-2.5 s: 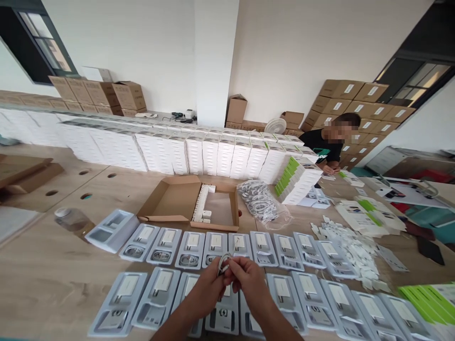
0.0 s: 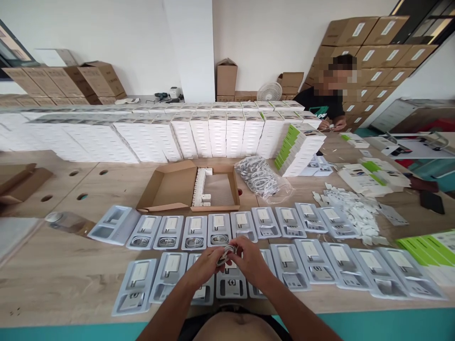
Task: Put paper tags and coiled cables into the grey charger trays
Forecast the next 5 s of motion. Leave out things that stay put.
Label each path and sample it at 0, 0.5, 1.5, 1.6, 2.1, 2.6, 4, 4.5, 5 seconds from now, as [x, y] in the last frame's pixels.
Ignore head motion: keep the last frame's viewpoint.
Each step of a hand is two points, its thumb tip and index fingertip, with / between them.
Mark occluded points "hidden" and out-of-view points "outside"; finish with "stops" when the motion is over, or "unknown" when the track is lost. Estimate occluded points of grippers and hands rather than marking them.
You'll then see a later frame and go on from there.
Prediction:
coiled white cable: [226, 255] [245, 234] [242, 238] stops
coiled white cable: hidden hidden hidden hidden hidden [285, 204] [234, 247] [238, 242] [233, 250]
left hand: [226, 248]/[232, 261] [241, 242]/[241, 228] [239, 250]/[242, 241] [239, 250]/[241, 241] [222, 259]/[227, 250] [229, 253]/[233, 252] [232, 259]/[237, 258] [227, 257]/[236, 238] [231, 251]/[232, 260]
right hand: [233, 254]/[230, 247] [262, 240]/[258, 235] [249, 246]/[245, 247] [251, 241]/[246, 241] [268, 184]/[267, 187] [280, 207]/[281, 209] [235, 246]/[233, 252] [245, 245]/[239, 239] [246, 246]/[245, 250]

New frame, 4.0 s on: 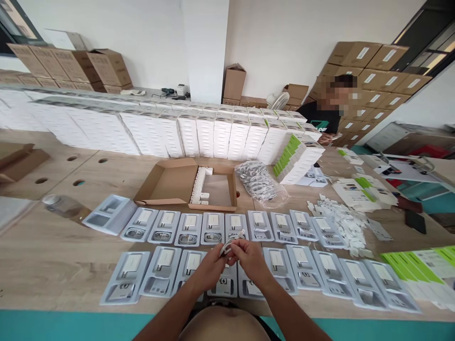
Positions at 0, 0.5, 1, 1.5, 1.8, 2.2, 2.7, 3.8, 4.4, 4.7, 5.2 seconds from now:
coiled white cable: [230, 245] [234, 241] [229, 248] [229, 250] [232, 248] [245, 254] [270, 229] [261, 233] stops
left hand: [227, 256]/[231, 257] [222, 254]/[233, 236] [226, 249]/[226, 258] [224, 250]/[227, 257] [226, 253]/[229, 259] [239, 262]/[242, 252] [262, 244]/[267, 234] [261, 245]/[260, 236] [257, 243]/[259, 235] [257, 242]/[259, 235] unknown
right hand: [231, 244]/[228, 250] [241, 243]/[236, 238] [241, 245]/[240, 249] [233, 241]/[233, 246] [238, 249]/[237, 241] [257, 254]/[254, 256] [284, 234]/[283, 234] [267, 236]/[264, 236] [267, 236]/[261, 230] [271, 222]/[266, 220] unknown

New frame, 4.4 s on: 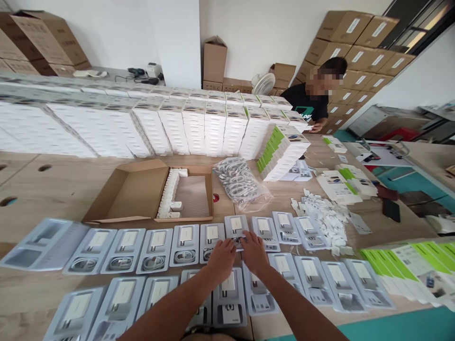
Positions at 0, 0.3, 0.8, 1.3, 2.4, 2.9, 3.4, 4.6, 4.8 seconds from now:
coiled white cable: hidden hidden hidden [271, 216] [295, 291] [289, 290] [284, 282] [282, 286] [280, 282]
right hand: [246, 249]/[240, 241] [251, 233]/[245, 230] unknown

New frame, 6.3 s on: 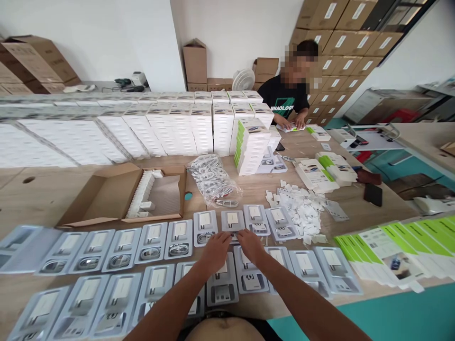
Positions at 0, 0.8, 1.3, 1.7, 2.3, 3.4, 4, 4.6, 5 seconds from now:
coiled white cable: hidden [222, 202] [231, 242] [230, 261] [229, 269] [224, 266] [224, 265] [239, 276] [264, 229]
left hand: [226, 249]/[233, 239] [219, 261]/[227, 247] [231, 258]/[231, 254] [224, 270]/[226, 278] [223, 267]/[224, 277] [220, 275]/[221, 283] [225, 271]/[226, 280] [235, 281]/[238, 286] [259, 238]/[258, 225]
right hand: [244, 241]/[238, 243] [231, 203]/[227, 201] [231, 246]/[234, 251] [241, 257]/[244, 253] [236, 259]/[237, 267] [237, 267]/[236, 271] [228, 261]/[229, 264] [244, 280]/[240, 278] [279, 235]/[276, 233]

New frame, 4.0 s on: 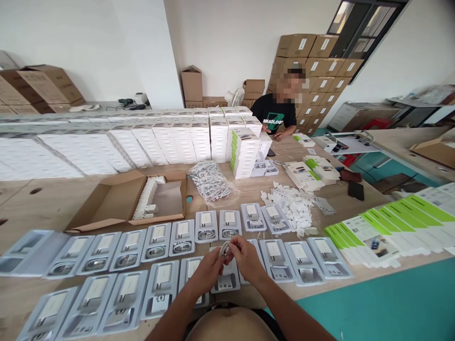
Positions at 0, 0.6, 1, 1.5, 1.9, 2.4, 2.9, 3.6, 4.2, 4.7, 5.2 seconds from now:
coiled white cable: [225, 249] [238, 259] [259, 221] [253, 225] [252, 224] hidden hidden [269, 219] stops
coiled white cable: hidden hidden hidden hidden hidden hidden [234, 204] [282, 239] [276, 229] [283, 232] [273, 238]
left hand: [226, 252]/[228, 261] [236, 260]/[238, 267] [255, 227]/[254, 217] [254, 238]/[254, 224] [254, 236]/[255, 223] unknown
right hand: [229, 243]/[230, 247] [244, 260]/[240, 259] [273, 225]/[271, 224] [262, 228]/[258, 227] [259, 227]/[258, 227] [216, 194]/[217, 193] [242, 209]/[236, 206] [293, 229]/[287, 233] [281, 221]/[281, 225] [289, 238]/[281, 221] [282, 234]/[275, 234]

